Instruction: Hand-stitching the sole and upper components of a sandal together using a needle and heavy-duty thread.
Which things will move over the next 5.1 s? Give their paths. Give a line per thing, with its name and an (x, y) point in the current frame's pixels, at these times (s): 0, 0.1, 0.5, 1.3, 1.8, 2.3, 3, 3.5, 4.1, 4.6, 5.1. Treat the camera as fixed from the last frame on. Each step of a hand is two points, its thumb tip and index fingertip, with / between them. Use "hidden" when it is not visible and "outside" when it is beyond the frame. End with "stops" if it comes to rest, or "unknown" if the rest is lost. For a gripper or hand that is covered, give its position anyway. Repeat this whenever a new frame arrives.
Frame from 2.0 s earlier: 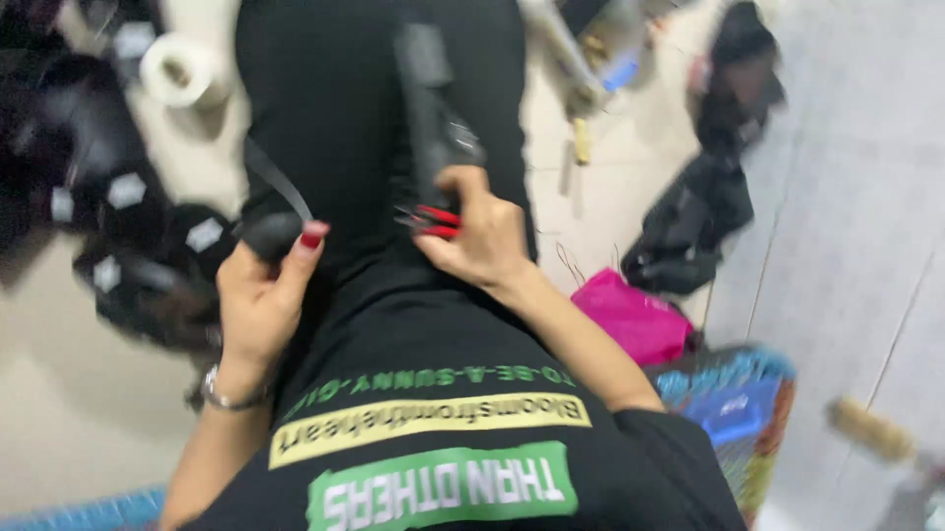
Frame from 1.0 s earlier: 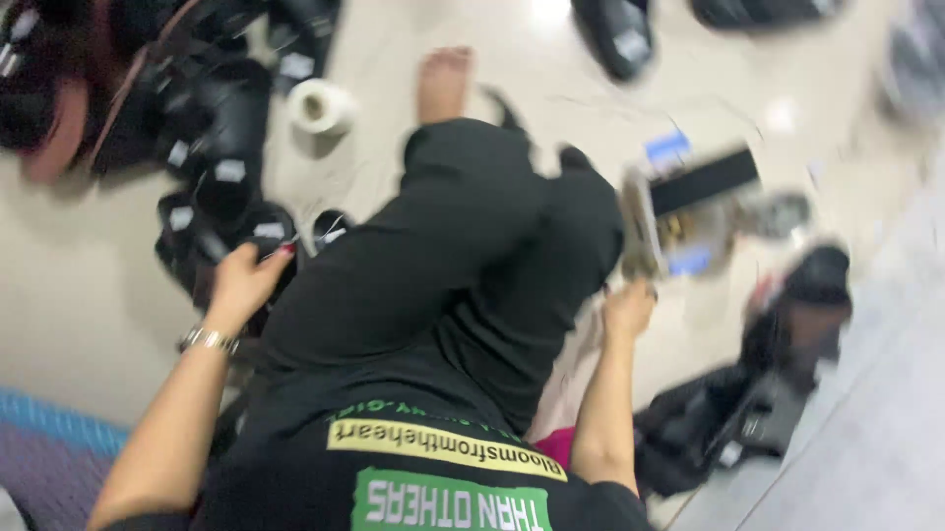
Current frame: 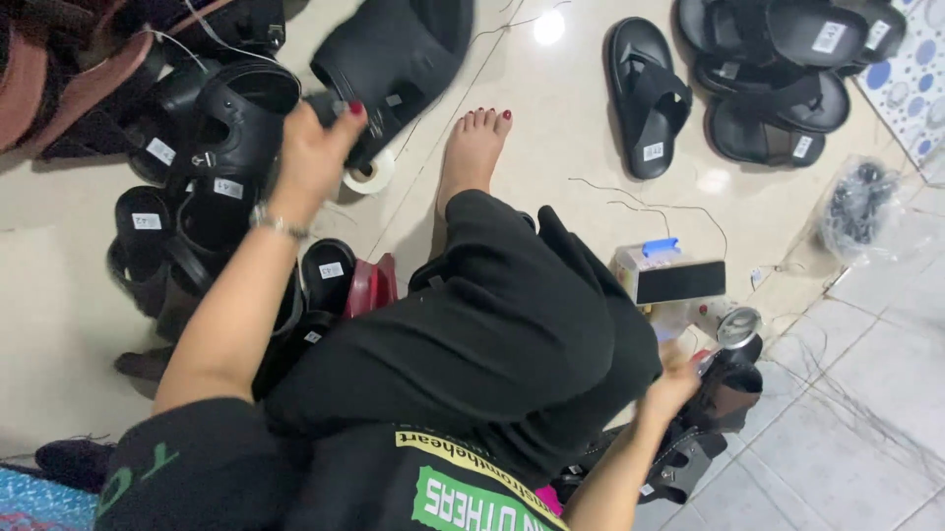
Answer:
black slide sandal with treaded sole: (396, 62) (443, 110) (652, 266) (579, 297) (547, 311) (553, 323) (556, 323) (555, 323) (564, 325) stops
wooden-handled stitching awl: (685, 369) (732, 363) (796, 432) (614, 390) (587, 384) (555, 423) (554, 409) (537, 408) (555, 411) (555, 411) (546, 432)
length of white thread: (236, 47) (294, 86) (346, 158) (440, 290) (434, 298) (451, 286) (478, 268) (470, 273) (465, 358) (426, 422) (488, 384)
left hand: (363, 120)/(361, 119) (399, 186)/(395, 184) (376, 261)/(370, 260) (514, 356)/(495, 335) (495, 392)/(484, 347) (428, 286)/(407, 248) (463, 410)/(482, 333) (469, 418)/(457, 351) (458, 452)/(470, 443) (418, 378)/(430, 369) (464, 394)/(468, 376)
right hand: (651, 346)/(665, 347) (697, 315)/(711, 309) (732, 309)/(777, 315) (570, 324)/(609, 303) (524, 350)/(570, 309) (533, 427)/(535, 385) (535, 413)/(517, 381) (527, 417)/(506, 388) (503, 444)/(498, 456) (504, 460)/(503, 418) (530, 439)/(520, 396)

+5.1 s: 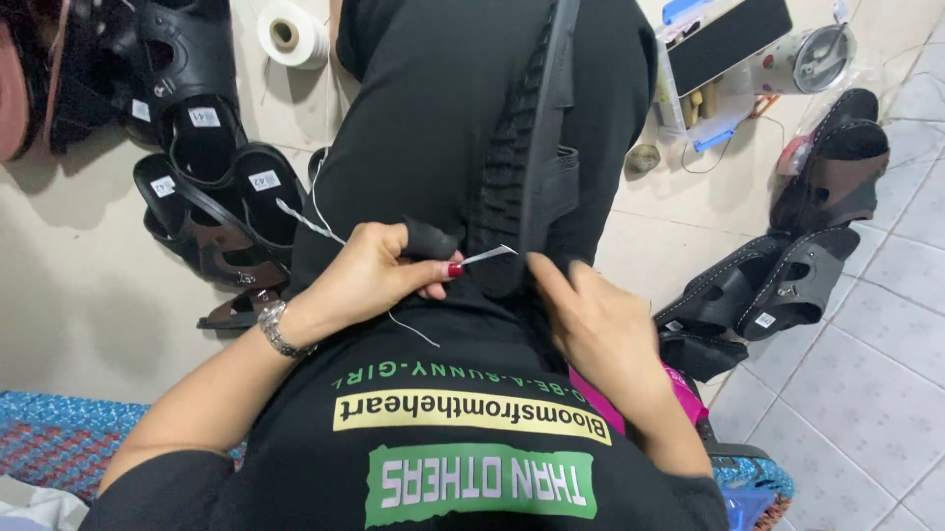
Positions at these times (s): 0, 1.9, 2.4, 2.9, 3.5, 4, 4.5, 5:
black slide sandal with treaded sole: (532, 150) (558, 148) (554, 134) (554, 134) (542, 147) (545, 139) (536, 125) (526, 127)
wooden-handled stitching awl: (569, 288) hidden (582, 274) (707, 261) (571, 243) (555, 239) (554, 235) (601, 296)
length of white thread: (480, 257) hidden (484, 225) (477, 226) (470, 228) (470, 228) (485, 234) (515, 242)
left hand: (456, 277)/(459, 256) (500, 295)/(456, 253) unknown

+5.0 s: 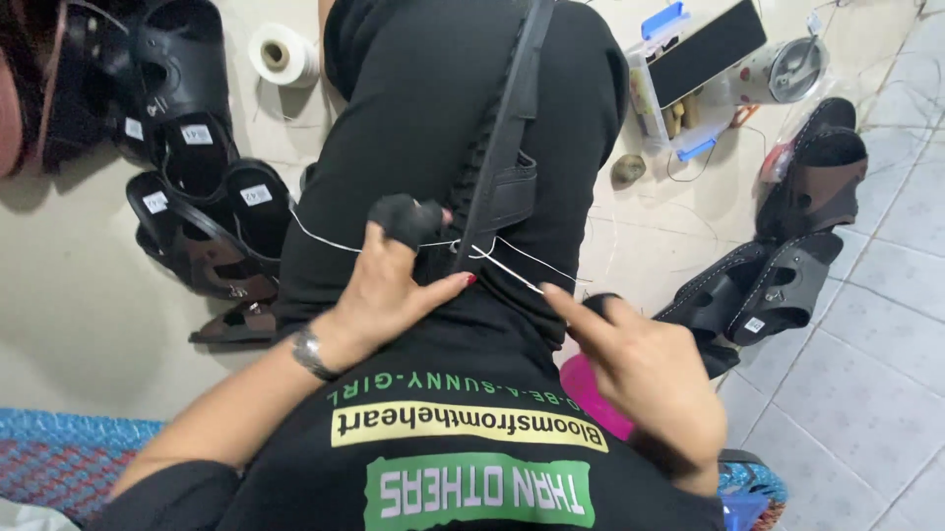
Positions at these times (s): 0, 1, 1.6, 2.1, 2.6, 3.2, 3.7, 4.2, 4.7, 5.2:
black slide sandal with treaded sole: (502, 145) (517, 151) (530, 159) (530, 159) (530, 159) (530, 159) (530, 159) (526, 159) (531, 122) (515, 131)
wooden-handled stitching awl: (579, 314) (597, 289) (619, 259) (646, 296) (604, 280) (559, 263) (538, 263) (534, 260) (546, 225) (562, 272)
length of white thread: (495, 258) (508, 261) (516, 239) (515, 236) (493, 255) (475, 246) (459, 243) (459, 243) (472, 212) (503, 232)
left hand: (469, 281)/(452, 226) (497, 295)/(481, 207) (424, 237)/(424, 207) (388, 227)/(392, 209) (426, 269)/(430, 236) (429, 308)/(379, 317) (425, 263)/(436, 133) (461, 285)/(502, 176) (418, 219)/(443, 189) (476, 246)/(451, 215)
right hand: (582, 335)/(539, 271) (567, 295)/(582, 296) (583, 226)/(612, 227) (638, 237)/(639, 233) (904, 413)/(929, 395) (516, 247)/(520, 252) (534, 274)/(511, 232) (530, 265)/(501, 235) (524, 231)/(523, 210) (564, 298)/(540, 237)

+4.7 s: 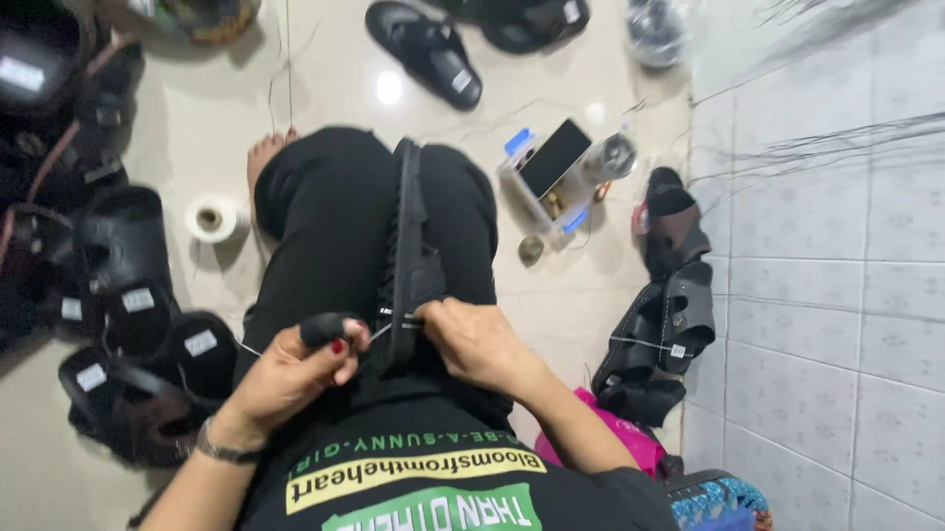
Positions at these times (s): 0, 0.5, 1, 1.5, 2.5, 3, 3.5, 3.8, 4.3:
wooden-handled stitching awl: (446, 324) (467, 356) (465, 340) (487, 344) (467, 324) (472, 333) (477, 342) (480, 347) (497, 311)
length of white thread: (381, 330) (412, 340) (418, 335) (430, 353) (396, 346) (374, 317) (397, 324) (407, 353) (429, 332)
left hand: (340, 349)/(354, 320) (397, 359)/(370, 339) (410, 360)/(367, 352) (411, 372)/(376, 362) (395, 375)/(371, 326) (163, 288)/(150, 313) (304, 314)/(305, 297) (362, 363)/(334, 387) (377, 337)/(338, 360)
right hand: (431, 334)/(424, 318) (477, 378)/(440, 334) (428, 373)/(436, 333) (471, 369)/(467, 369) (450, 325)/(446, 317) unknown

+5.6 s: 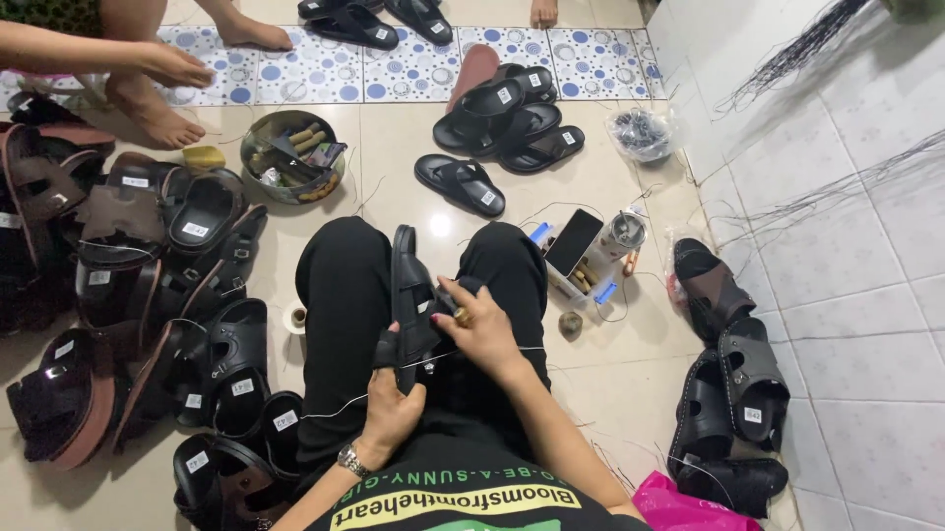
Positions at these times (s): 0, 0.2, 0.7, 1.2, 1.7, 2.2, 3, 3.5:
black slide sandal with treaded sole: (413, 307) (413, 308) (424, 335) (423, 347) (431, 338) (434, 346) (440, 357) (440, 357)
wooden-handled stitching awl: (461, 314) (440, 327) (454, 355) (457, 374) (467, 363) (466, 377) (515, 338) (615, 160)
length of white thread: (421, 361) (421, 361) (421, 361) (421, 361) (421, 361) (421, 361) (431, 413) (434, 423)
left hand: (413, 386)/(394, 330) (420, 387)/(407, 333) (437, 424)/(440, 366) (436, 440)/(440, 380) (449, 436)/(445, 425) (446, 444)/(430, 371) (328, 420)/(330, 382) (356, 420)/(359, 385)
right hand: (439, 321)/(439, 283) (438, 333)/(434, 308) (446, 369)/(438, 342) (457, 388)/(437, 355) (471, 378)/(446, 344) (470, 392)/(447, 350) (500, 349)/(484, 314) (593, 165)/(621, 116)

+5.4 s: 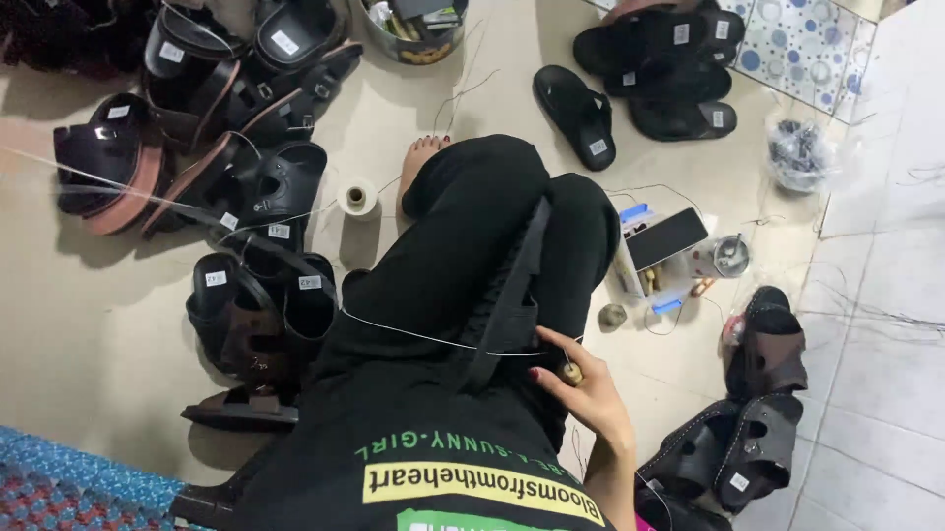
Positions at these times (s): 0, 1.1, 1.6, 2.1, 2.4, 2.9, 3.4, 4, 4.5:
black slide sandal with treaded sole: (506, 302) (507, 283) (504, 284) (504, 288) (502, 283) (502, 283) (502, 281) (500, 280) (490, 272)
wooden-handled stitching awl: (570, 372) (536, 359) (526, 357) (512, 356) (522, 354) (519, 354) (547, 365) (525, 355) (734, 420)
length of white thread: (421, 336) (455, 350) (455, 350) (455, 350) (458, 351) (456, 341) (482, 338) (481, 343) (493, 329)
left hand: (239, 231)/(201, 231) (456, 378)/(489, 283) (463, 378)/(493, 288) (461, 382)/(490, 289) (440, 354)/(436, 342) (466, 374)/(459, 350) (457, 366)/(456, 292) (465, 360)/(466, 301) (375, 282)/(377, 267)
right hand: (538, 376)/(540, 333) (529, 374)/(507, 341) (525, 374)/(500, 340) (498, 367)/(490, 345) (506, 359)/(505, 341) (505, 356)/(498, 333) (514, 368)/(515, 355) (523, 361)/(526, 357) (813, 424)/(815, 418)

